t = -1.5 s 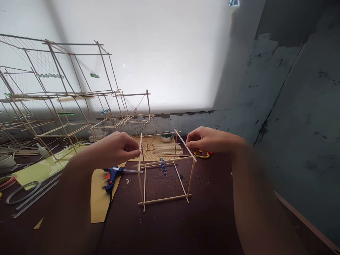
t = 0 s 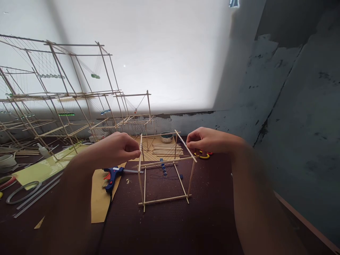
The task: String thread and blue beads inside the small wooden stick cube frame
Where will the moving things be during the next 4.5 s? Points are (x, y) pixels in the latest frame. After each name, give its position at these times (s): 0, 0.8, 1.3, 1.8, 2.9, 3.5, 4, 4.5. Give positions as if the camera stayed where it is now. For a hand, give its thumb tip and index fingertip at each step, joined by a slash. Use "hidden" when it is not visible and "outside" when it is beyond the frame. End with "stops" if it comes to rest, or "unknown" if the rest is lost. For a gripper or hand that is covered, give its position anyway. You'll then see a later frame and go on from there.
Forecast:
blue hot glue gun: (113, 175) (113, 175) (113, 175) (113, 175) (113, 175) (113, 175) (111, 173) (99, 162)
thin thread with a blue bead: (164, 166) (162, 176) hidden hidden (155, 180) (154, 181) (137, 183) (134, 183)
left hand: (140, 153)/(127, 158) (140, 153)/(127, 159) (140, 153)/(128, 160) (140, 154)/(127, 159) (141, 150)/(130, 157) (94, 136)/(96, 132) (117, 181)/(109, 188) (102, 173)/(100, 178)
right hand: (188, 148)/(192, 151) (145, 179)/(142, 158) (146, 181)/(141, 160) (145, 176)/(143, 163) (147, 167)/(140, 159) stops

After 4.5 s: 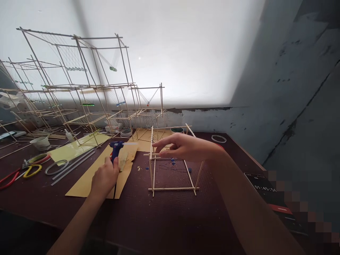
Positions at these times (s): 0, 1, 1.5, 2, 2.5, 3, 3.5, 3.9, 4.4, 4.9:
blue hot glue gun: (116, 149) (116, 151) (121, 152) stops
thin thread with a blue bead: (148, 169) (156, 170) (147, 166) (154, 171) (160, 171) (154, 167) (153, 167) (159, 174) (154, 168) (153, 166)
left hand: (118, 159)/(116, 163) (130, 156)/(129, 157) (134, 155)/(129, 165) (135, 157)/(127, 168) (134, 157)/(127, 168) (134, 157)/(126, 168) stops

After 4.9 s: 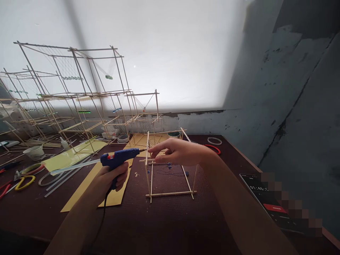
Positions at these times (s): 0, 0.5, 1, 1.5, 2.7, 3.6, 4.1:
blue hot glue gun: (119, 157) (119, 158) (118, 158) (112, 163) hidden hidden hidden
thin thread with a blue bead: (148, 171) (153, 177) (153, 177) (149, 173) stops
left hand: (129, 162)/(120, 176) (129, 162)/(120, 176) (129, 162)/(120, 176) (122, 166)/(116, 177) (140, 148)/(147, 142) (141, 153)/(143, 154) (144, 156)/(146, 156)

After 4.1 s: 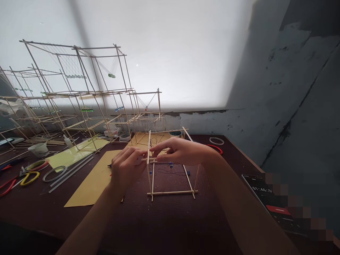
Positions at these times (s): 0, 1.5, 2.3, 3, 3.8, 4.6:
left hand: (146, 155)/(148, 154) (148, 170)/(154, 164) (160, 176)/(160, 177) (157, 164)/(156, 165) (155, 157)/(154, 158) (155, 158)/(155, 159)
right hand: (156, 160)/(149, 157) (156, 161)/(148, 153) (156, 161)/(149, 152) (169, 139)/(166, 140) (181, 149)/(183, 151) (180, 152)/(182, 153)

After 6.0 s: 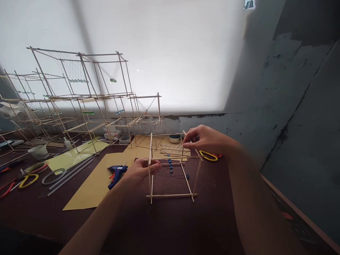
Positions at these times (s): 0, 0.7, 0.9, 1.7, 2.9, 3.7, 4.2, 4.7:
left hand: (159, 165)/(160, 164) (147, 157)/(150, 156) (146, 154)/(150, 156) (149, 153)/(150, 158) stops
right hand: (183, 146)/(185, 148) (196, 146)/(198, 148) (197, 148)/(199, 150) stops

